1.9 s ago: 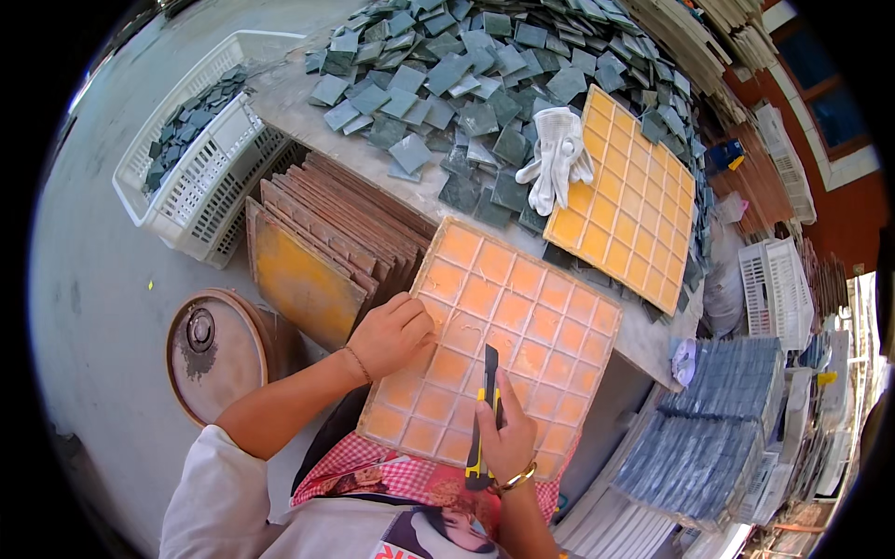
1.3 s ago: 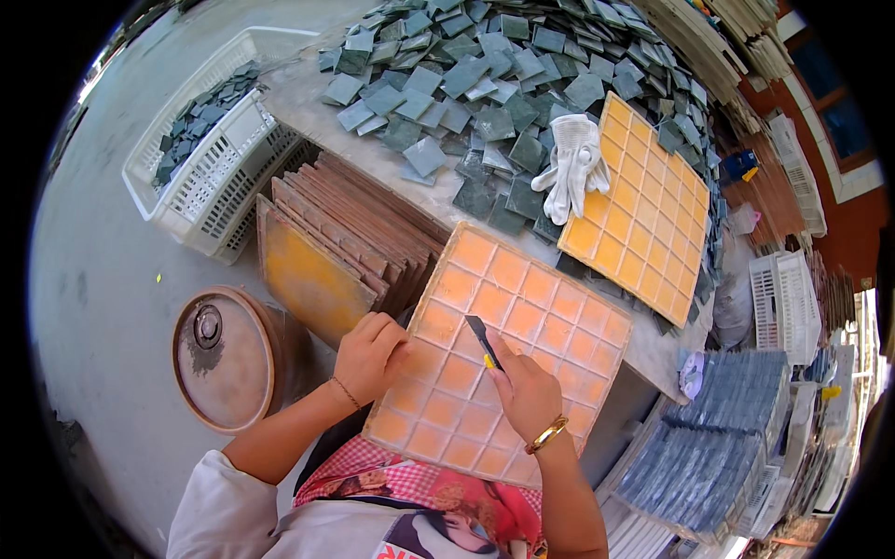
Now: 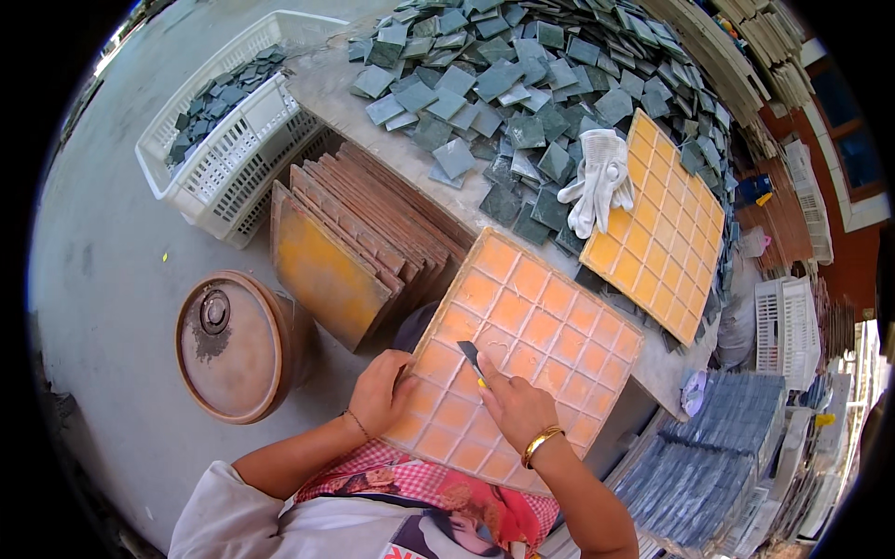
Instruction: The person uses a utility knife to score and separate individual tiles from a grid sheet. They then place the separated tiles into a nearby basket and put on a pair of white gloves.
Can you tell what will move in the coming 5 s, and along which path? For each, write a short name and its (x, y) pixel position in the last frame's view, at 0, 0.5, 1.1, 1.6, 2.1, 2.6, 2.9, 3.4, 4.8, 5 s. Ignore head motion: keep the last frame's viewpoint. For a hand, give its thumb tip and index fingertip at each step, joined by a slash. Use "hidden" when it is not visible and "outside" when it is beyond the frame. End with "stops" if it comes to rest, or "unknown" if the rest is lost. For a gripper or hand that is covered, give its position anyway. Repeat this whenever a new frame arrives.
black and yellow utility knife: (492, 390) (485, 411) (448, 405) (451, 427) (493, 404) (486, 396) (497, 389) (517, 412) (522, 416) (516, 422)
left hand: (413, 378)/(410, 361) (404, 373)/(404, 356) (399, 368)/(400, 353) (392, 349)/(400, 350) (409, 383)/(406, 372) (404, 380)/(403, 374) (403, 379)/(402, 375) (401, 376)/(400, 374) (398, 375)/(397, 374) (396, 358)/(395, 349)
right hand: (481, 393)/(481, 354) (474, 398)/(487, 358) (440, 388)/(460, 354) (439, 419)/(455, 382) (481, 402)/(485, 362) (476, 403)/(464, 370) (480, 402)/(470, 368) (504, 420)/(497, 386) (506, 425)/(498, 393) (512, 424)/(505, 391)

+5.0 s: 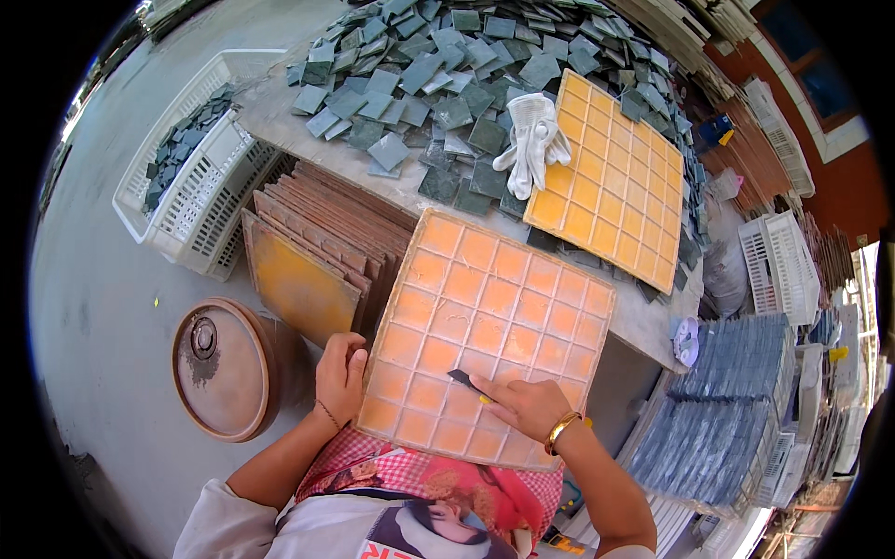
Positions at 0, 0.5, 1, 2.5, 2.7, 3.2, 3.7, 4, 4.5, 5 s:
black and yellow utility knife: (496, 401) (515, 419) (479, 432) (506, 427) (506, 425) (506, 426) (514, 448) (507, 454) (526, 452) (530, 453)
left hand: (365, 353)/(363, 346) (430, 386)/(451, 376) (371, 381)/(366, 346) (365, 364)/(367, 331) (366, 363)/(368, 333) (365, 363)/(366, 334) (364, 364)/(365, 337) (363, 363)/(363, 338) (361, 361)/(361, 337) (356, 360)/(353, 343)
right hand: (494, 404)/(480, 372) (505, 421)/(505, 384) (469, 440)/(458, 404) (496, 432)/(485, 398) (502, 431)/(488, 398) (493, 433)/(484, 398) (505, 452)/(495, 420) (491, 460)/(481, 426) (515, 457)/(509, 425) (521, 454)/(512, 423)

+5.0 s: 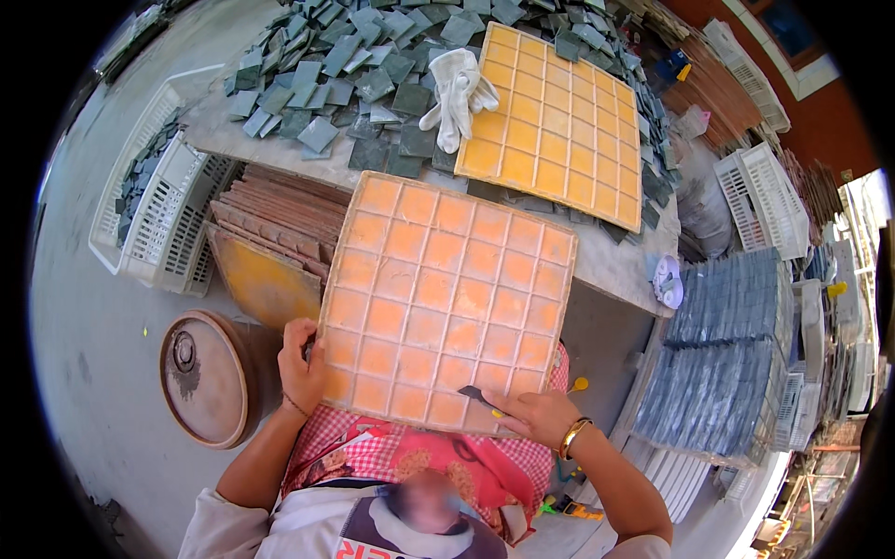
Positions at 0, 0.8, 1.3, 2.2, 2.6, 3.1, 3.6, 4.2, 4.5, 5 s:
peach-orange grid tile mold: (446, 299) (447, 298) (444, 300) (446, 300) (445, 299) (445, 301) (445, 299) (457, 308) (460, 301) (478, 307)
black and yellow utility knife: (509, 416) (511, 425) (540, 411) (540, 384) (536, 413) (528, 433) (503, 439) (538, 446) (567, 456) (602, 457)
left hand: (318, 341)/(313, 324) (317, 339)/(311, 322) (312, 340)/(305, 329) (313, 338)/(305, 332) (312, 338)/(302, 336) (317, 337)/(305, 336) (317, 338)/(305, 337) (382, 364)/(381, 333) (473, 394)/(494, 387) (469, 392)/(478, 388)
right hand: (500, 418)/(485, 386) (499, 425)/(488, 393) (531, 417)/(519, 385) (533, 393)/(519, 364) (525, 423)/(516, 390) (513, 434)/(520, 400) (489, 435)/(505, 402) (530, 436)/(554, 408) (565, 446)/(592, 426) (604, 448)/(628, 438)

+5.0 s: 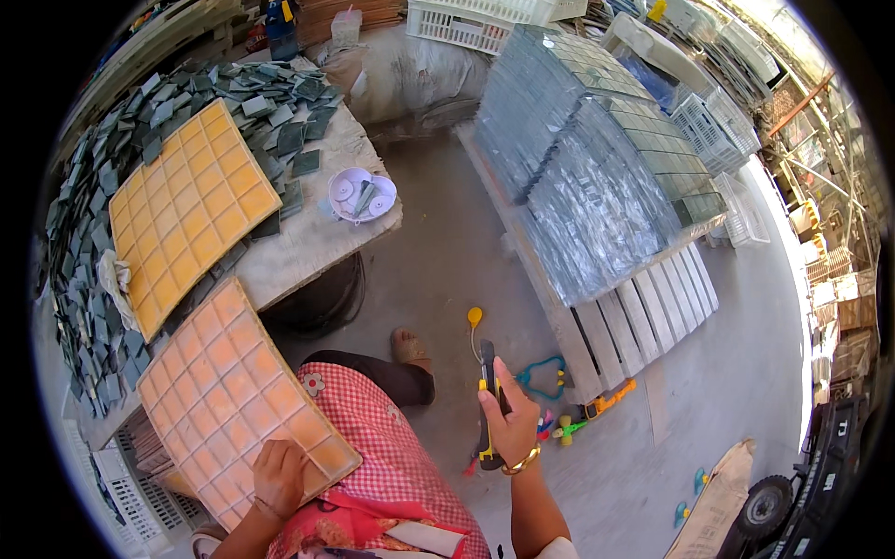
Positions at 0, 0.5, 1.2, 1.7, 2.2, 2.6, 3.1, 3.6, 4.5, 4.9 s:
black and yellow utility knife: (488, 404) (409, 445) (350, 477) (377, 450) (388, 458) (404, 465) (385, 455) (345, 448) (318, 468) (342, 486)
left hand: (304, 460)/(302, 454) (243, 471)/(239, 471) (220, 489)/(208, 484) (315, 497)/(291, 464) (316, 504)/(279, 465) (314, 503)/(277, 463) (316, 501)/(279, 464) (313, 504)/(266, 462) (303, 515)/(236, 473) (297, 516)/(231, 482)
right hand: (483, 394)/(499, 360) (401, 450)/(393, 411) (344, 478)/(329, 442) (380, 456)/(348, 439) (384, 462)/(354, 448) (398, 473)/(366, 461) (380, 457)/(352, 445) (352, 457)/(322, 449) (325, 473)/(294, 466) (342, 493)/(315, 483)

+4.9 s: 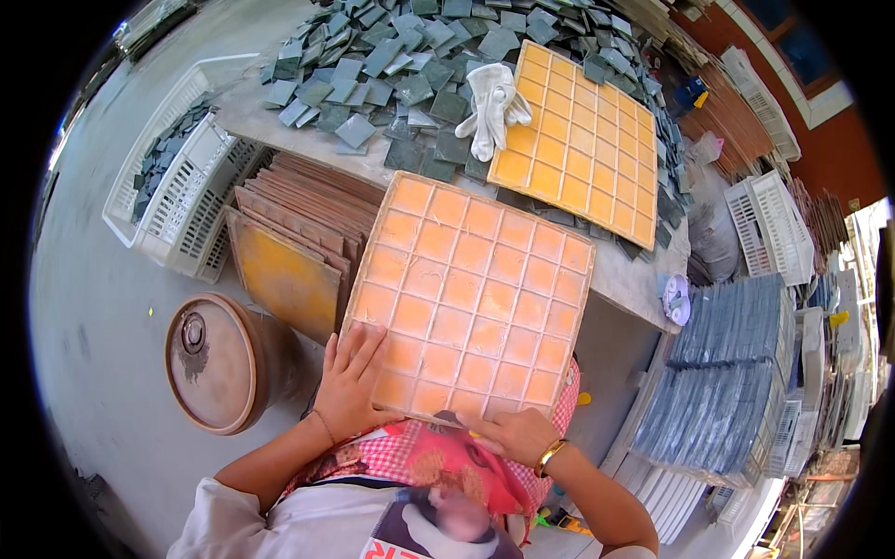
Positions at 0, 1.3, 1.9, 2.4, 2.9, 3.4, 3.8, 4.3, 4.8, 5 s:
peach-orange grid tile mold: (467, 300) (455, 297) (436, 301) (440, 304) (459, 299) (459, 307) (456, 301) (451, 298) (467, 309) (461, 324)
black and yellow utility knife: (485, 436) (454, 424) (430, 390) (419, 418) (485, 408) (472, 391) (459, 408) (440, 402) (504, 435) (542, 450)
left hand: (400, 416)/(383, 338) (365, 390)/(380, 336) (331, 373)/(369, 328) (334, 371)/(369, 327) (394, 407)/(379, 364) (413, 419)/(414, 408) (337, 369)/(339, 357) (344, 352)/(358, 350) (394, 268)/(409, 272) (374, 270)/(391, 266)
right hand: (476, 440)/(459, 413) (447, 428)/(430, 400) (425, 398)/(405, 368) (414, 423)/(393, 393) (473, 417)/(464, 377) (463, 397)/(457, 356) (451, 411)/(435, 374) (435, 412)/(417, 375) (498, 426)/(512, 391) (537, 441)/(560, 408)

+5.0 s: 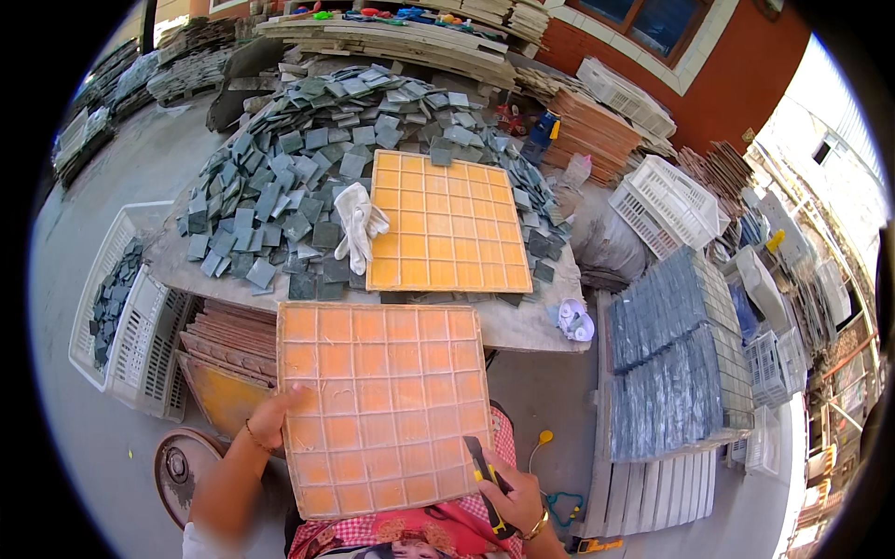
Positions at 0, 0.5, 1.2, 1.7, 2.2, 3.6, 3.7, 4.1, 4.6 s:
peach-orange grid tile mold: (386, 408) (617, 386) (567, 407) (537, 406) (501, 359) (376, 380) stops
black and yellow utility knife: (488, 488) (622, 506) (620, 508) (611, 505) (621, 490) (521, 454) (517, 454) (502, 423) (493, 398)
left hand: (303, 383)/(317, 377) (498, 412)/(524, 394) (532, 403)/(548, 399) (527, 406)/(533, 403) (406, 390)/(409, 370) (382, 372)/(380, 368) (379, 371)/(379, 368) (267, 352)/(266, 350) (233, 427)/(250, 439)
right hand: (482, 482)/(489, 450) (629, 498)/(651, 476) (627, 503)/(646, 490) (618, 498)/(633, 488) (639, 478)/(639, 469) (510, 442)/(528, 410) (506, 440)/(526, 409) (487, 419)/(500, 384) (480, 408)/(483, 370)

